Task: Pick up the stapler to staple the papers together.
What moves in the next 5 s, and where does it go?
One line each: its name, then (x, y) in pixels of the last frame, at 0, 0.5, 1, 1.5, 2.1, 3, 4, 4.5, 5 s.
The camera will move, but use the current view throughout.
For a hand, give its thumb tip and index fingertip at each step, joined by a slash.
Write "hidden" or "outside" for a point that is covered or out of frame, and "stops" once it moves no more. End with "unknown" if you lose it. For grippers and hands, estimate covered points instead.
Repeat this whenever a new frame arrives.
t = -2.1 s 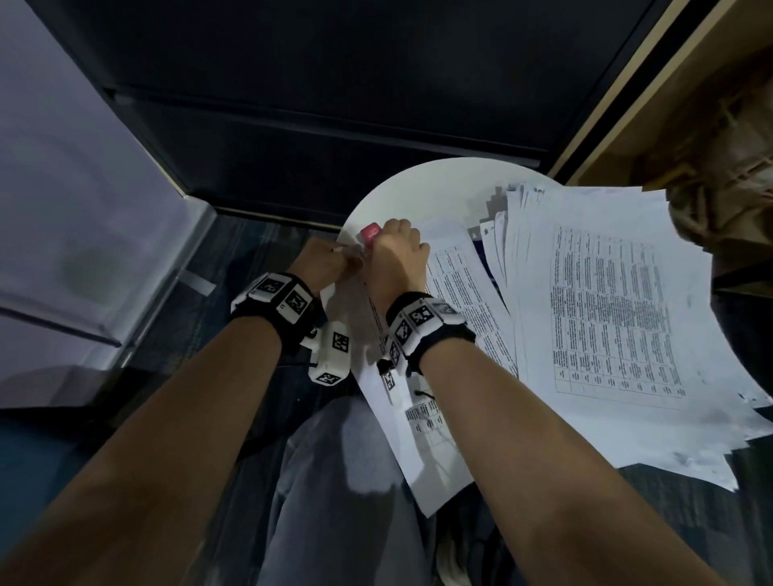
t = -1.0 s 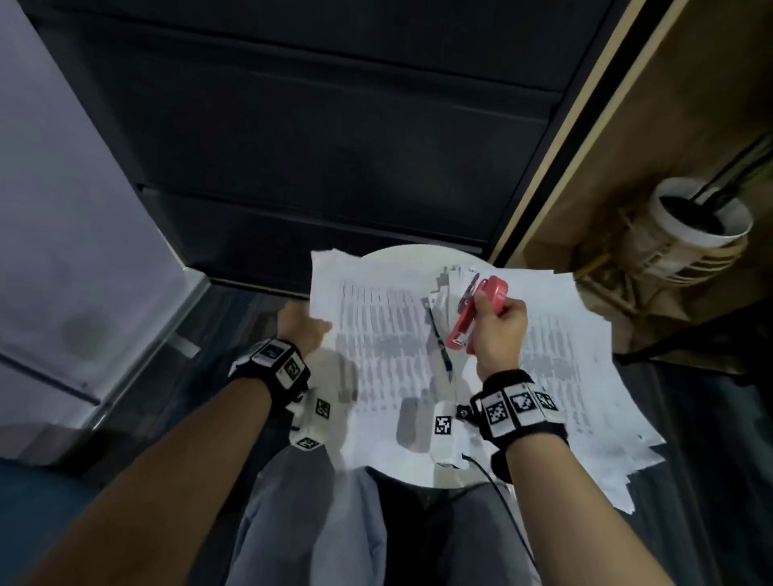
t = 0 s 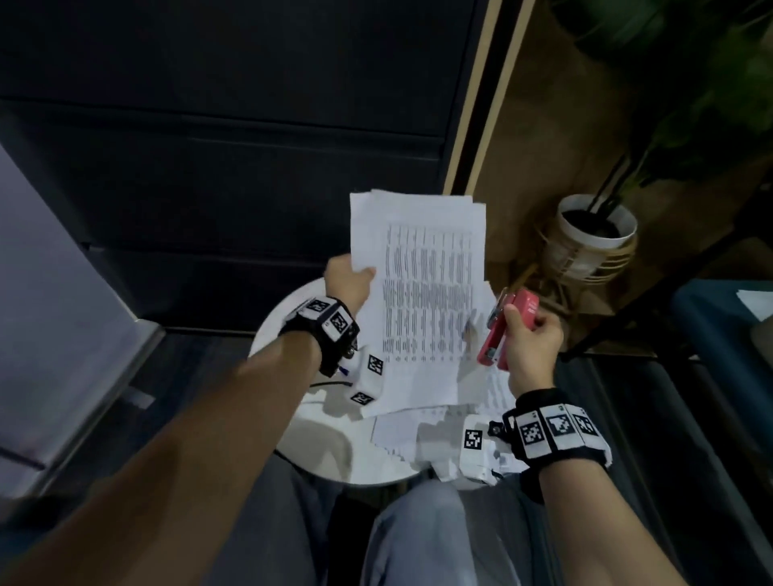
red stapler: (506, 325) (524, 363) (505, 368) (480, 355) (422, 348) (405, 351) (400, 349) (420, 346) (395, 354)
stapled set of printed sheets: (423, 296) (464, 364) (461, 365) (445, 348) (427, 329) stops
fanned pile of printed papers: (465, 417) (465, 417) (444, 352) (432, 337) (414, 331) stops
left hand: (370, 268)/(369, 260) (431, 377)/(387, 332) (415, 367)/(377, 351) (387, 340)/(376, 338) (335, 390)/(334, 347) (351, 317)/(357, 287) (276, 410)/(269, 360) (287, 389)/(275, 343) (320, 435)/(318, 371)
right hand: (509, 306)/(520, 310) (528, 346)/(539, 350) (508, 350)/(519, 356) (480, 339)/(488, 343) (422, 331)/(431, 333) (406, 333)/(414, 340) (406, 330)/(414, 337) (427, 325)/(433, 333) (401, 332)/(410, 339)

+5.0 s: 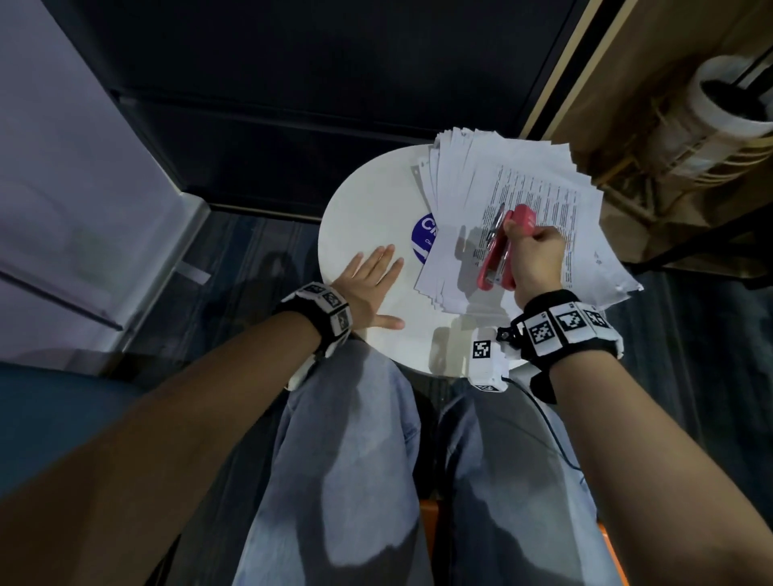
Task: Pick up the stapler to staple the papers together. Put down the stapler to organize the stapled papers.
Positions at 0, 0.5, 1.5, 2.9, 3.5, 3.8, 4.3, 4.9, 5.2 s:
red stapler: (504, 245) (469, 260) (440, 271) (452, 244) (465, 255) stops
left hand: (401, 325)/(398, 259) (395, 231)/(387, 245) (416, 273)/(414, 259) (312, 280)/(312, 285) (323, 288)/(340, 327) (321, 276)/(342, 318) (322, 270)/(350, 316) (325, 274)/(355, 307) (321, 279)/(353, 321)
right hand: (511, 220)/(520, 229) (461, 238)/(475, 238) (419, 242)/(437, 245) (433, 239)/(445, 234) (374, 307)/(390, 229) (390, 281)/(406, 256) (359, 294)/(367, 279) (347, 303)/(350, 287) (360, 312)/(368, 290)

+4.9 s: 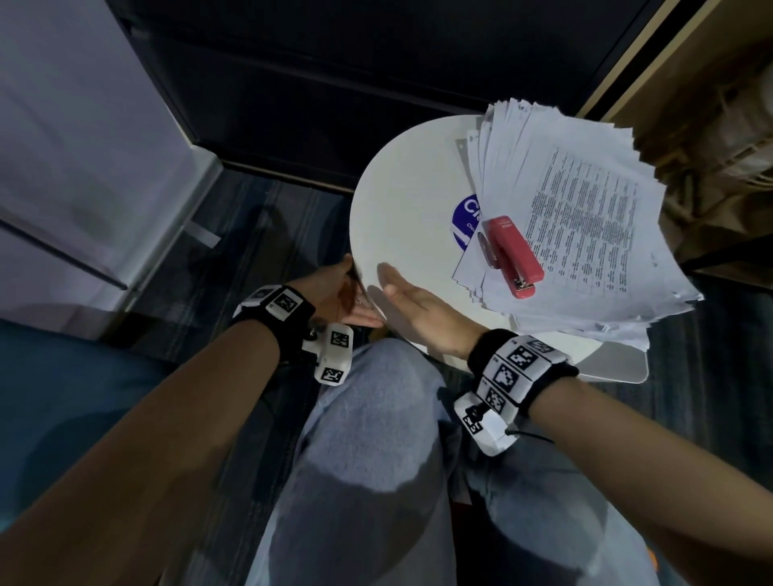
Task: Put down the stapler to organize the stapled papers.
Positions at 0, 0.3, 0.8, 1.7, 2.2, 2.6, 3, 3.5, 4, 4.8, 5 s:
red stapler: (512, 255) (512, 255) (512, 255) (512, 255) (512, 255) (512, 255) (512, 255) (489, 224) (450, 123) (422, 137) (422, 137)
stapled set of printed sheets: (582, 221) (582, 221) (582, 221) (582, 221) (582, 221) (582, 221) (582, 221) (576, 220) (564, 223) (562, 257) (566, 268)
fanned pile of printed papers: (570, 221) (570, 221) (570, 221) (570, 221) (570, 221) (570, 221) (570, 221) (578, 217) (567, 216) (603, 252) (616, 265)
left hand: (356, 252)/(384, 291) (351, 258)/(382, 306) (352, 275)/(372, 303) (710, 286)/(717, 291) (665, 290)/(646, 236) (583, 322)/(587, 252) (587, 281)/(562, 235) (484, 217)/(476, 220) (466, 118)/(426, 136) (512, 255)/(475, 204) (503, 268)/(484, 222)
right hand: (384, 289)/(385, 270) (399, 300)/(405, 275) (368, 288)/(363, 277) (681, 282)/(671, 262) (752, 338)/(758, 336) (684, 319)/(680, 321) (702, 270)/(686, 282) (641, 270)/(667, 267) (611, 269)/(649, 259) (612, 327)/(627, 317) (621, 326)/(629, 318)

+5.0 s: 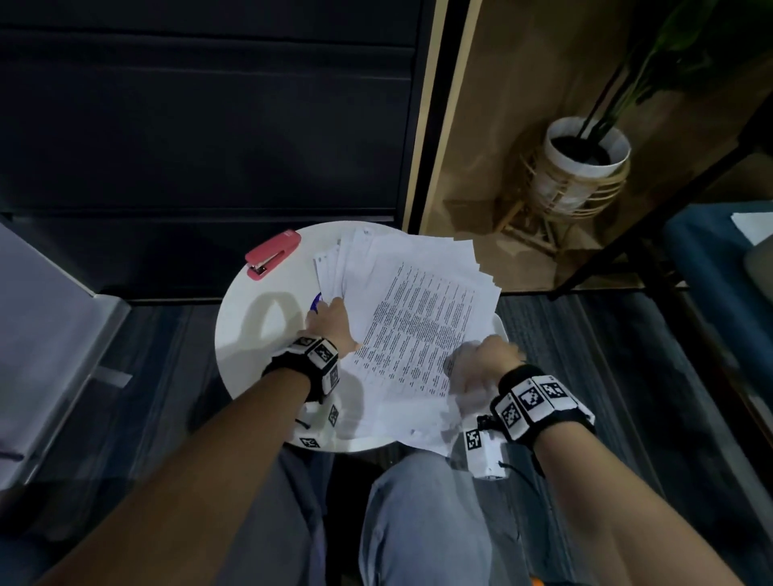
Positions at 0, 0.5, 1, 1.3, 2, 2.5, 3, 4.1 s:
stapled set of printed sheets: (417, 329) (418, 332) (420, 332) (424, 337) (413, 300) (417, 202) (376, 191) (373, 277)
fanned pile of printed papers: (407, 329) (404, 323) (405, 322) (407, 326) (371, 383) stops
left hand: (359, 345)/(336, 309) (362, 347)/(333, 308) (368, 335)/(341, 308) (377, 337)/(347, 310) (364, 298)/(362, 281) (368, 207)/(351, 182) (319, 191)/(313, 196) (290, 243)/(286, 227)
right hand: (463, 369)/(475, 358) (461, 341)/(489, 328) (470, 344)/(474, 344) (484, 349)/(481, 345) (454, 312)/(460, 298) (470, 225)/(500, 190) (444, 273)/(464, 276) (484, 281)/(488, 250)

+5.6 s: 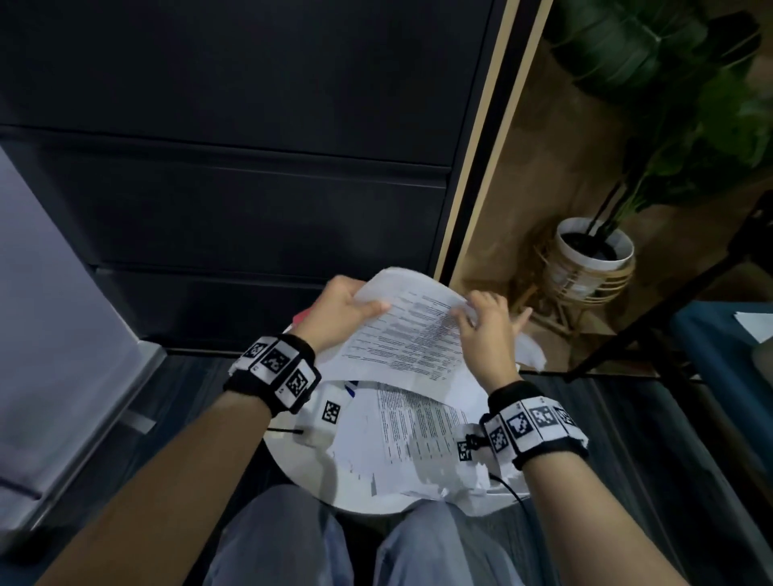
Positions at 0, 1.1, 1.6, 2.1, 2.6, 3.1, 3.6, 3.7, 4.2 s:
red stapler: (301, 318) (301, 318) (301, 318) (301, 318) (301, 318) (301, 318) (301, 318) (314, 300) hidden
stapled set of printed sheets: (411, 336) (438, 314) (436, 314) (433, 313) (429, 314) (305, 370) (264, 397) (251, 390) (261, 382)
left hand: (387, 306)/(389, 304) (406, 291)/(369, 286) (404, 290)/(377, 280) (402, 293)/(381, 281) (398, 330)/(381, 316) (267, 371)/(269, 368) (228, 396)/(225, 388) (223, 389)/(221, 375) (229, 376)/(233, 368)
right hand: (457, 310)/(455, 310) (482, 325)/(488, 304) (481, 323)/(487, 304) (478, 321)/(486, 299) (465, 347)/(461, 334) (392, 364)/(399, 354) (337, 340)/(333, 311) (327, 333)/(323, 304) (334, 314)/(320, 304)

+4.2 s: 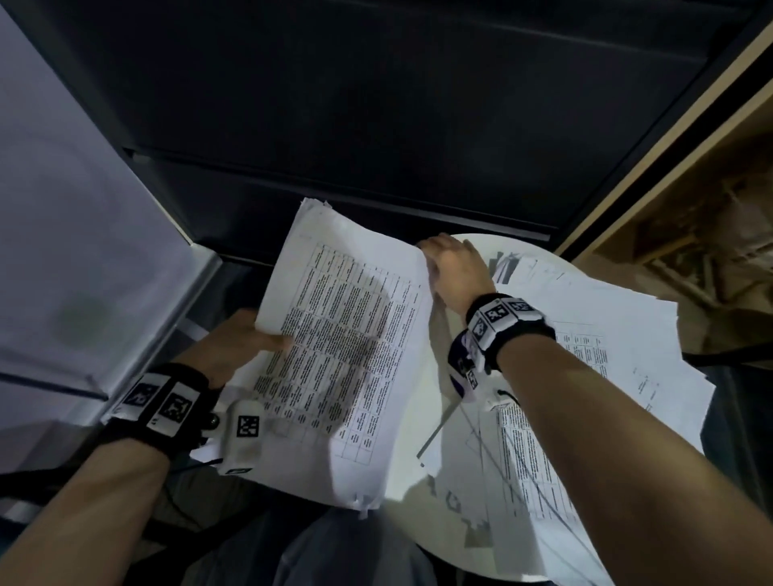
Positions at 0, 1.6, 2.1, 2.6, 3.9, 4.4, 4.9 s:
stapled set of printed sheets: (336, 353) (438, 442) (534, 518) stops
fanned pile of printed papers: (586, 381) (586, 381) (569, 400) (564, 402) (573, 384) (577, 388) (606, 329)
left hand: (294, 342)/(300, 327) (353, 378)/(307, 326) (535, 402)/(486, 348) (533, 421)/(501, 364) (538, 404)/(509, 371) (579, 382)/(525, 356) (612, 350)/(557, 303)
right hand: (439, 265)/(419, 245) (497, 409)/(490, 407) (672, 422)/(726, 428) (680, 437)/(685, 433) (712, 435)/(697, 416) (706, 441)/(697, 416) (768, 419)/(763, 374)

